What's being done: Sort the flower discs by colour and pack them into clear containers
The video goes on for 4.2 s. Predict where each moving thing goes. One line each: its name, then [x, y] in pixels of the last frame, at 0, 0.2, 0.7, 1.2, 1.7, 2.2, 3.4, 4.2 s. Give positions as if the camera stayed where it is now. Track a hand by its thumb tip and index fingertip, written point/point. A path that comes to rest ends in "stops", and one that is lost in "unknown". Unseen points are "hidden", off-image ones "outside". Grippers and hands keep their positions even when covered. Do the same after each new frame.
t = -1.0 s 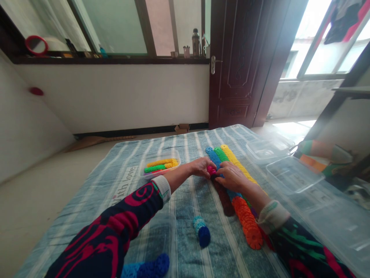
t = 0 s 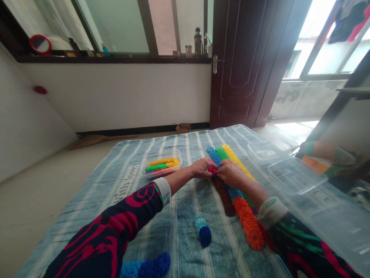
stack of pink flower discs: [213, 170] [212, 169] [212, 170] [212, 170] [213, 170] [212, 168] [158, 217] [141, 251]
left hand: [211, 175]/[214, 175] [212, 175]/[213, 176] [211, 180]/[215, 175] [212, 179]/[214, 176] [215, 177]/[214, 175] [213, 174]/[213, 175] [160, 232]/[171, 214] [144, 261]/[146, 248]
right hand: [218, 173]/[218, 178] [216, 173]/[219, 177] [215, 172]/[219, 174] [216, 173]/[219, 174] [214, 172]/[218, 173] [213, 169]/[217, 172] [196, 201]/[201, 207] [111, 242]/[133, 251]

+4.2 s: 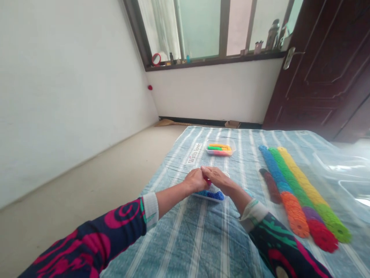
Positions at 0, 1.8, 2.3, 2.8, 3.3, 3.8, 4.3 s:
stack of pink flower discs: [208, 181] [208, 188] [208, 188] [208, 189] [209, 190] [211, 190] [212, 190]
left hand: [207, 188]/[207, 184] [195, 183]/[199, 185] unknown
right hand: [200, 167]/[206, 178] [200, 169]/[198, 180] [200, 170]/[197, 180] [200, 170]/[196, 179] [200, 169]/[197, 180] [200, 168]/[199, 178] [202, 173]/[206, 183]

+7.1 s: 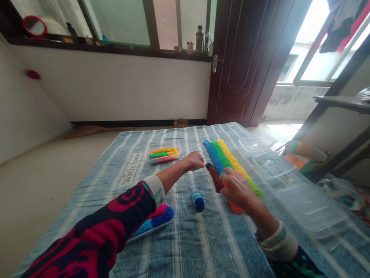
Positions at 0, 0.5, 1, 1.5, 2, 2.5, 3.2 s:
stack of brown and black flower discs: [214, 177] [215, 178] [216, 180] [217, 181] [215, 184] [215, 183] [192, 178]
left hand: [202, 167]/[203, 169] [214, 166]/[210, 165] [216, 170]/[215, 170] [214, 175]/[214, 176] [215, 178]/[216, 177] [218, 174]/[216, 176] [193, 174]/[191, 173]
right hand: [223, 188]/[222, 186] [224, 186]/[222, 184] [223, 186]/[222, 185] [223, 186]/[221, 184] [219, 185]/[215, 183] [217, 185]/[214, 187] [195, 186]/[196, 189]

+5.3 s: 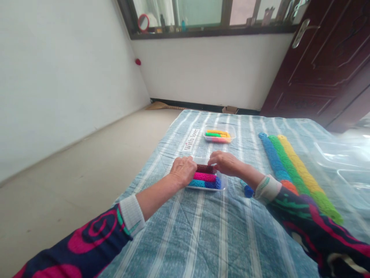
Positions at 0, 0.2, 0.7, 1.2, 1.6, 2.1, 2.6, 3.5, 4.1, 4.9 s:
stack of pink flower discs: [203, 178] [203, 178] [203, 178] [203, 178] [196, 176] [196, 178] [195, 177] [212, 178] stops
stack of brown and black flower discs: [205, 168] [204, 168] [202, 168] [202, 168] [192, 167] [190, 170] [189, 167] [193, 164] stops
left hand: [191, 166]/[191, 170] [190, 165]/[190, 169] [188, 162]/[190, 166] [183, 167]/[185, 166] [185, 172]/[186, 170] [184, 172]/[186, 175] [185, 173]/[187, 175] [208, 174]/[213, 177] [213, 182]/[215, 185] [216, 183]/[215, 190]
right hand: [216, 167]/[209, 169] [215, 167]/[209, 169] [229, 166]/[225, 165] [240, 181]/[237, 184] [197, 168]/[194, 168] [189, 171]/[187, 170] [188, 167]/[188, 167] [254, 186]/[249, 183] [251, 192]/[249, 190] [252, 192]/[249, 190]

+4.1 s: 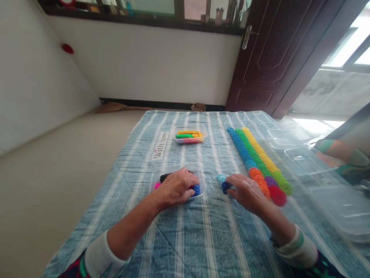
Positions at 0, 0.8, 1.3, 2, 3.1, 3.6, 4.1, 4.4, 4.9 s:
left hand: [192, 192]/[194, 194] [195, 193]/[195, 200] [194, 186]/[196, 193] [193, 183]/[195, 187] [181, 182]/[183, 188] [181, 185]/[184, 190] [181, 185]/[187, 188] [188, 186]/[192, 189] [192, 186]/[198, 188]
right hand: [229, 189]/[227, 188] [230, 189]/[227, 188] [230, 189]/[229, 190] [230, 190]/[229, 190] [193, 176]/[196, 178] [193, 174]/[193, 179] [189, 171]/[189, 172] [195, 170]/[192, 171] [211, 173]/[208, 174]

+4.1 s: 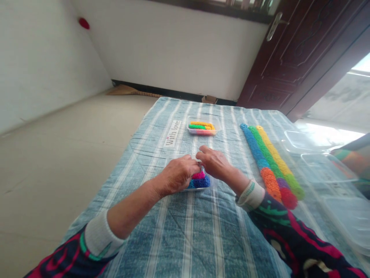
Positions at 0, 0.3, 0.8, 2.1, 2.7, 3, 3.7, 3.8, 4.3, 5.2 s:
stack of brown and black flower discs: hidden hidden hidden hidden hidden hidden [201, 164] [202, 164] [202, 164] [184, 165]
short stack of dark blue flower discs: [237, 183] [237, 183] [237, 183] [237, 183] [237, 183] [237, 183] [239, 186] [240, 187] [244, 185] [199, 175]
left hand: [193, 173]/[198, 177] [199, 175]/[202, 178] [203, 175]/[208, 178] [201, 176]/[202, 180] [197, 172]/[199, 177] [195, 172]/[196, 176] [193, 173]/[194, 178] [193, 173]/[195, 178] [195, 171]/[196, 179] [173, 166]/[175, 169]
right hand: [201, 161]/[200, 162] [206, 161]/[203, 161] [224, 166]/[221, 166] [234, 174]/[232, 176] [245, 176]/[242, 176] [246, 185]/[240, 181] [243, 188]/[240, 187] [242, 188]/[241, 188] [244, 185]/[247, 188] [203, 171]/[199, 177]

